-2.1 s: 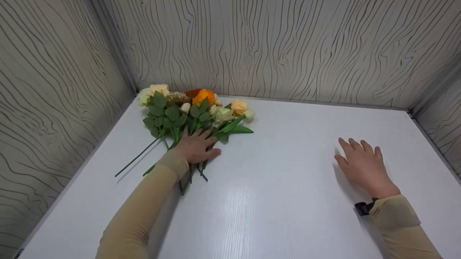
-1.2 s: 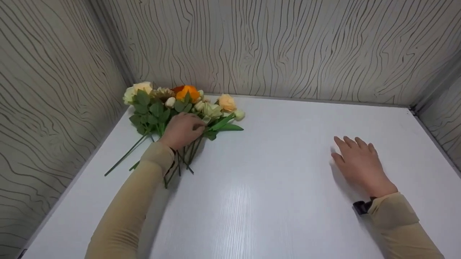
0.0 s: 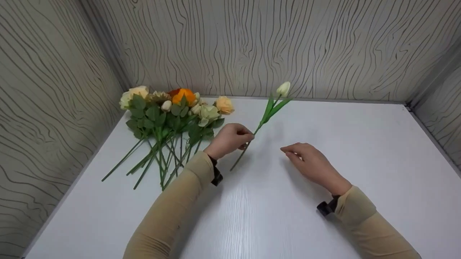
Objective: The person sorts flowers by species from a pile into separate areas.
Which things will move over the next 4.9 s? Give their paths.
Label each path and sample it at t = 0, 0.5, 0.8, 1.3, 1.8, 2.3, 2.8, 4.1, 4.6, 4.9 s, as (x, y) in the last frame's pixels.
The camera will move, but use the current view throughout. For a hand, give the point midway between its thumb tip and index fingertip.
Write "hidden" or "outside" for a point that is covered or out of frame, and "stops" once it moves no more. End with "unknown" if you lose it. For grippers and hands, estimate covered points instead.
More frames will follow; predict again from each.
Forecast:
white tulip: (264, 121) (277, 124) (267, 130) (283, 125) (386, 129) (389, 136) stops
orange rose: (175, 126) (175, 126) (175, 126) (175, 126) (175, 126) (175, 126) (175, 126) (175, 126) (203, 119) (246, 121)
left hand: (259, 144) (281, 148) (276, 146) (282, 152) unknown
right hand: (289, 158) (278, 167) (276, 172) (299, 159) (398, 158) (407, 165) (398, 154) (262, 174) (263, 170) (266, 163)

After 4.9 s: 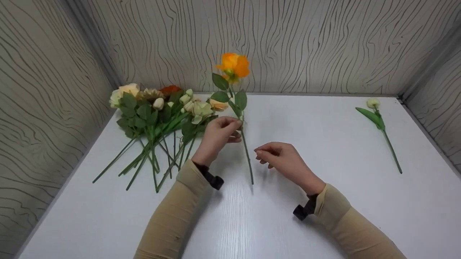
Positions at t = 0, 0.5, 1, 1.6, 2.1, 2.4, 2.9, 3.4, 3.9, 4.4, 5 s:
orange rose: (240, 117) (256, 122) (285, 119) (332, 130) stops
white rose: (134, 131) (134, 131) (134, 131) (134, 131) (134, 131) (134, 131) (134, 131) (133, 132) (122, 130) (175, 104) (259, 112)
left hand: (245, 129) (262, 134) (271, 145) (281, 165) (280, 166) (276, 162) (187, 134) (145, 149) (137, 142) (192, 123) (266, 135)
right hand: (262, 159) (264, 159) (296, 147) (340, 153) (339, 154) (339, 146) (284, 158) (264, 171) (265, 171) (263, 166) (267, 161)

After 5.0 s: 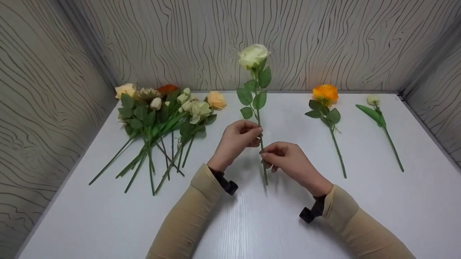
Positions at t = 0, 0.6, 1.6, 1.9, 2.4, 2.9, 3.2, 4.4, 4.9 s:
white rose: (258, 112) (271, 115) (318, 127) stops
peach rose: (140, 128) (140, 128) (140, 128) (140, 128) (140, 128) (140, 131) (134, 130) (256, 114) (260, 118)
right hand: (267, 161) (285, 153) (329, 157) (329, 146) (272, 161) (238, 185) (242, 181) (269, 161) (271, 156)

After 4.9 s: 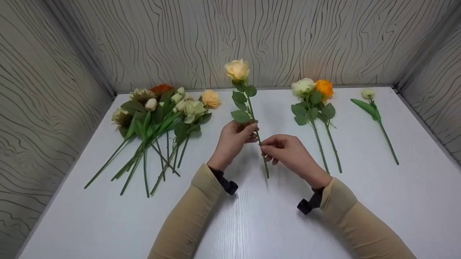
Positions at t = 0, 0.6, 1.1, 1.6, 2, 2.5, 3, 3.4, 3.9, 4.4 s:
peach rose: (253, 117) (294, 112) (323, 120) stops
pink and white tulip: (144, 140) (144, 140) (144, 140) (144, 140) (144, 140) (144, 140) (144, 141) (161, 131) (249, 117) (251, 120)
left hand: (261, 129) (280, 154) (284, 169) (280, 166) (219, 146) (148, 151) (146, 155) (170, 139) (255, 130) (259, 129)
right hand: (266, 154) (306, 143) (331, 146) (334, 141) (304, 147) (245, 180) (242, 181) (246, 173) (262, 158) (264, 157)

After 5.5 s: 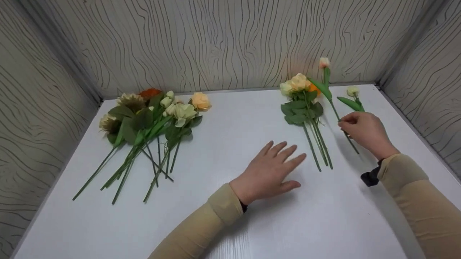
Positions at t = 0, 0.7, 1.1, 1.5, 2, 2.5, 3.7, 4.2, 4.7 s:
pink and white tulip: (331, 101) (353, 119) stops
beige sunflower: (135, 129) (135, 129) (135, 129) (135, 129) (135, 129) (136, 133) (234, 114) (240, 117) (236, 122)
left hand: (308, 175) (327, 194) (316, 185) (245, 153) (151, 147) (149, 149) (243, 129) (248, 136) (242, 138)
right hand: (343, 130) (368, 142) (367, 133) (329, 123) (238, 175) (228, 184) (251, 162) (250, 166) (260, 152)

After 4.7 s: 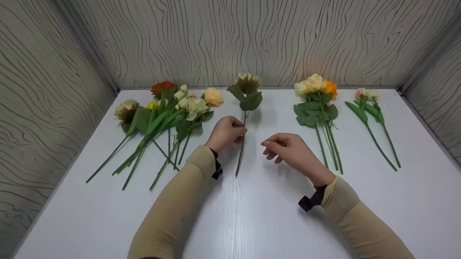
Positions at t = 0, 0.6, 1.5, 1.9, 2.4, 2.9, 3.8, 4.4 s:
pale green-white rose: (179, 140) (179, 140) (179, 140) (178, 140) (183, 131) (226, 107) (253, 111) (287, 107)
left hand: (251, 136) (252, 140) (184, 145) (179, 156) (183, 152) (234, 127) (261, 129) (270, 137)
right hand: (268, 151) (268, 152) (256, 164) (252, 169) (255, 166) (258, 160) (261, 157) (296, 148)

